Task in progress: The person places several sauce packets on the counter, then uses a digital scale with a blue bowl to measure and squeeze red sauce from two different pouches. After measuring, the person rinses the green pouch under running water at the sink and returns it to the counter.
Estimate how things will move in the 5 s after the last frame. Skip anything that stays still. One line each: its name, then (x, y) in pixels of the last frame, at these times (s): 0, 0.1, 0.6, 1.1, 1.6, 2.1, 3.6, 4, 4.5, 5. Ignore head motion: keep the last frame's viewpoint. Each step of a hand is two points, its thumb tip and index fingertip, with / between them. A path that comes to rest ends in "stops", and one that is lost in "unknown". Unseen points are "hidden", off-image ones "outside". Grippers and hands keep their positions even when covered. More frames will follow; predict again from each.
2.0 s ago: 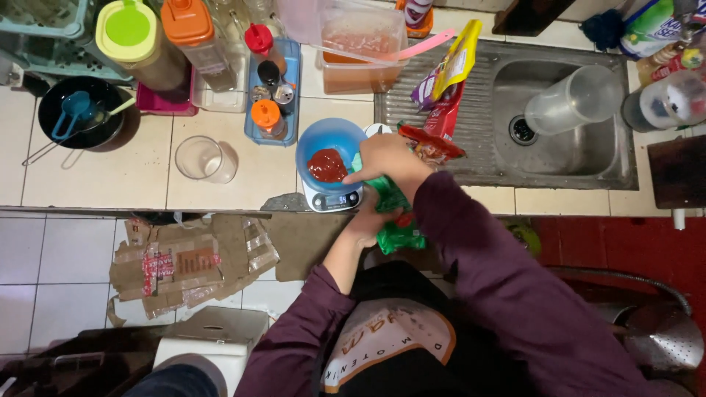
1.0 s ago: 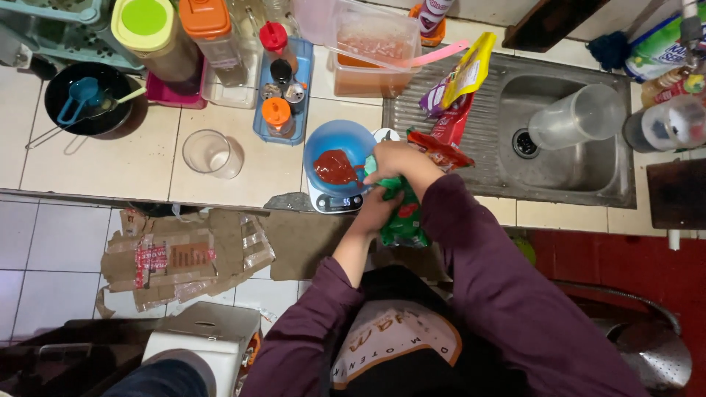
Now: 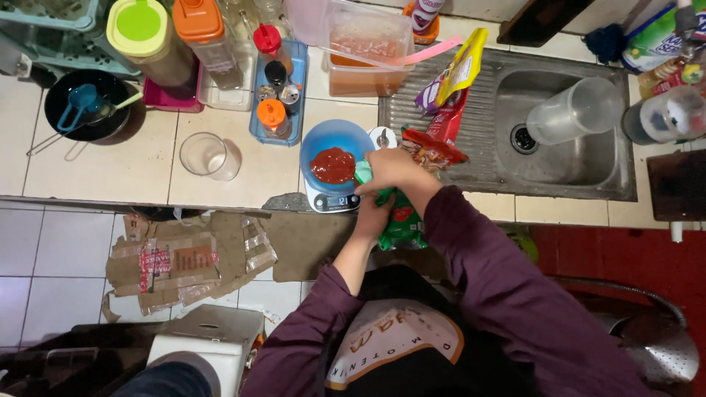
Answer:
green ketchup pouch: (395, 207) (394, 207) (393, 205) (392, 203) (394, 204) (386, 198) (372, 188) (371, 190) (374, 193) (381, 199)
left hand: (398, 195)/(394, 183) (396, 198)/(392, 188) (399, 194)/(398, 193) (401, 187)/(398, 187) (420, 220)/(414, 207) (404, 201)/(393, 196) (385, 197)/(377, 190) (381, 203)/(375, 197) (391, 191)/(384, 190) (394, 189)/(388, 186)
right hand: (355, 194)/(374, 170) (357, 198)/(375, 172) (371, 186)/(380, 179) (370, 176)/(379, 176) (361, 166)/(379, 170) (352, 187)/(367, 164) (364, 175)/(384, 160) (365, 177)/(385, 180) (373, 184)/(386, 172) (338, 181)/(361, 154)

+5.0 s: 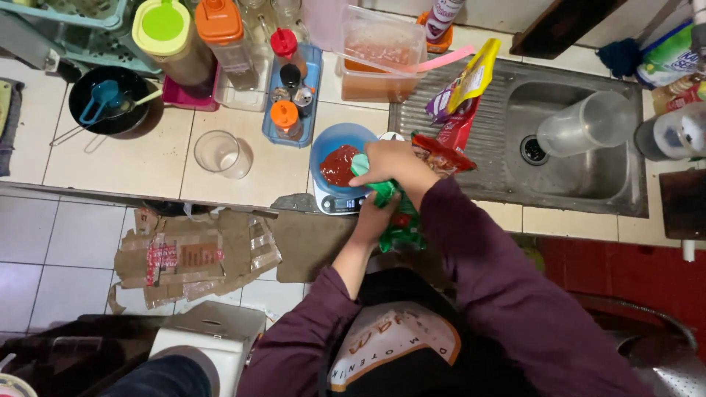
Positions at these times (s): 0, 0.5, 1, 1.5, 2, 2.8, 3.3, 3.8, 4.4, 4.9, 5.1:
green ketchup pouch: (390, 203) (402, 207) (405, 212) (404, 214) (400, 213) (368, 191) (375, 202) (380, 215) (383, 221) (391, 214) (394, 209)
left hand: (405, 193)/(399, 191) (411, 191)/(411, 189) (412, 196)/(408, 186) (404, 197)/(401, 190) (391, 193)/(394, 200) (349, 201)/(360, 209) (370, 209)/(368, 209) (362, 214)/(365, 234) (381, 209)/(375, 199) (368, 202)/(381, 208) (367, 197)/(378, 202)
right hand: (349, 183)/(373, 158) (368, 178)/(388, 171) (369, 182)/(390, 177) (367, 178)/(383, 178) (357, 157)/(383, 163) (383, 198)/(391, 154) (390, 202)/(395, 215) (398, 220)/(399, 204) (390, 205)/(397, 210) (404, 194)/(410, 190) (408, 172)/(414, 184)

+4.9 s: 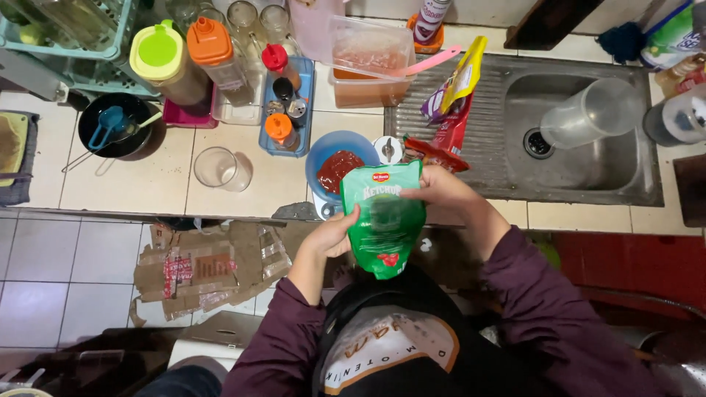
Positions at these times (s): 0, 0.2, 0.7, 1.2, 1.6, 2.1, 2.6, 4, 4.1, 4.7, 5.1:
green ketchup pouch: (383, 216) (386, 212) (398, 220) (404, 212) (400, 207) (399, 203) (395, 201) (380, 219) (377, 220) (392, 227) (393, 207)
left hand: (360, 206)/(374, 211) (359, 201)/(372, 206) (391, 211)/(390, 203) (394, 198)/(394, 201) (384, 185)/(392, 189) (378, 181)/(392, 188) (372, 179)/(386, 186) (387, 228)/(373, 213) (387, 224)/(372, 211) (378, 213)/(382, 212) (384, 200)/(389, 194)
right hand: (393, 195)/(399, 191) (396, 174)/(403, 185) (405, 202)/(402, 186) (392, 190)/(398, 178) (381, 178)/(395, 176) (376, 189)/(387, 178) (369, 185)/(380, 177) (401, 217)/(398, 204) (395, 217)/(395, 204) (396, 205)/(392, 197) (398, 186)/(396, 184)

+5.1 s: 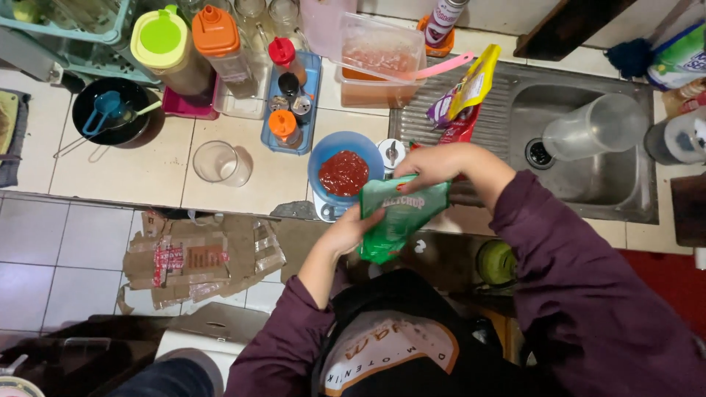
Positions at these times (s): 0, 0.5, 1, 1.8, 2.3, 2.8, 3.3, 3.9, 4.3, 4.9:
green ketchup pouch: (397, 214) (399, 206) (400, 206) (398, 205) (397, 220) (388, 223) (393, 219) (384, 230) (396, 223) (401, 205)
left hand: (388, 207)/(394, 201) (382, 185)/(391, 192) (374, 186)/(389, 190) (370, 185)/(386, 191) (407, 227)/(391, 209) (388, 219)/(380, 211) (370, 216)/(366, 229) (386, 225)/(381, 219) (385, 199)/(384, 204) (384, 183)/(394, 195)
right hand: (403, 193)/(401, 191) (384, 190)/(387, 182) (380, 186)/(391, 185) (387, 184)/(395, 174) (412, 197)/(419, 196) (396, 216)/(400, 207) (412, 210)/(411, 200) (386, 222)/(388, 209) (385, 194)/(399, 195) (391, 188)/(390, 183)

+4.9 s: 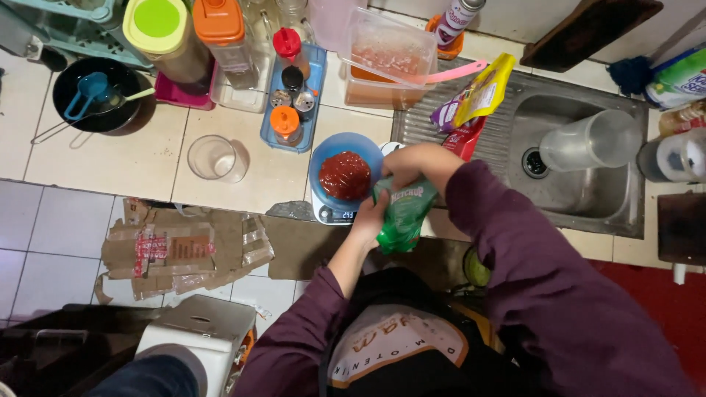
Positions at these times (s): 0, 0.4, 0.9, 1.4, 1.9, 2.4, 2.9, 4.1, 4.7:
green ketchup pouch: (403, 210) (402, 204) (425, 222) (394, 201) (377, 245) (407, 234) (405, 204) (398, 191) (370, 197)
left hand: (388, 187)/(397, 199) (380, 176)/(395, 186) (426, 227)/(418, 214) (382, 211)/(376, 197) (332, 238)/(347, 250) (375, 205)/(384, 210) (362, 172)/(376, 175) (380, 184)/(385, 184) (353, 196)/(359, 201)
right hand: (394, 192)/(392, 187) (382, 185)/(389, 182) (400, 188)/(410, 177) (407, 236)/(410, 204) (407, 248)/(408, 258) (422, 240)/(427, 250) (419, 203)/(418, 189) (416, 202)/(419, 213) (402, 183)/(408, 199)

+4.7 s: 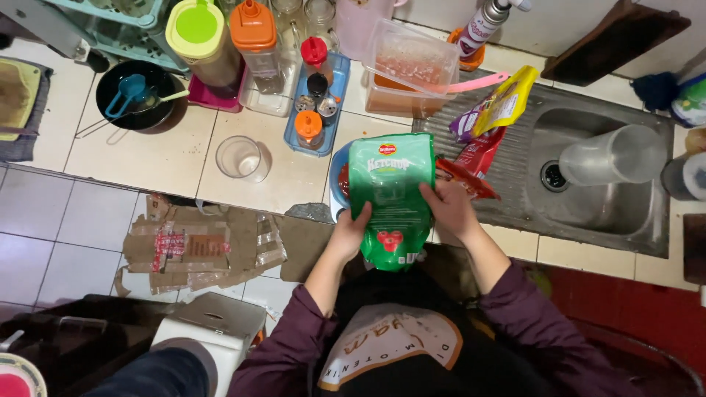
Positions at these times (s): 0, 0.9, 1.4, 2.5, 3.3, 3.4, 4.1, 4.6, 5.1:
green ketchup pouch: (390, 198) (389, 206) (398, 212) (395, 224) (397, 207) (395, 208) (411, 217) (417, 221) (423, 221)
left hand: (374, 196)/(379, 202) (373, 211)/(381, 210) (383, 209)/(388, 206) (379, 224)/(386, 218) (398, 218)/(385, 200) (398, 212)/(385, 201) (395, 209)/(403, 209) (415, 225)/(408, 211) (429, 213)/(417, 213)
right hand: (422, 187)/(427, 203) (405, 207)/(405, 207) (413, 209)/(414, 217) (407, 220)/(407, 207) (398, 214)/(408, 199) (394, 205)/(408, 203) (441, 197)/(446, 200) (426, 207)/(443, 201) (422, 209)/(417, 200)

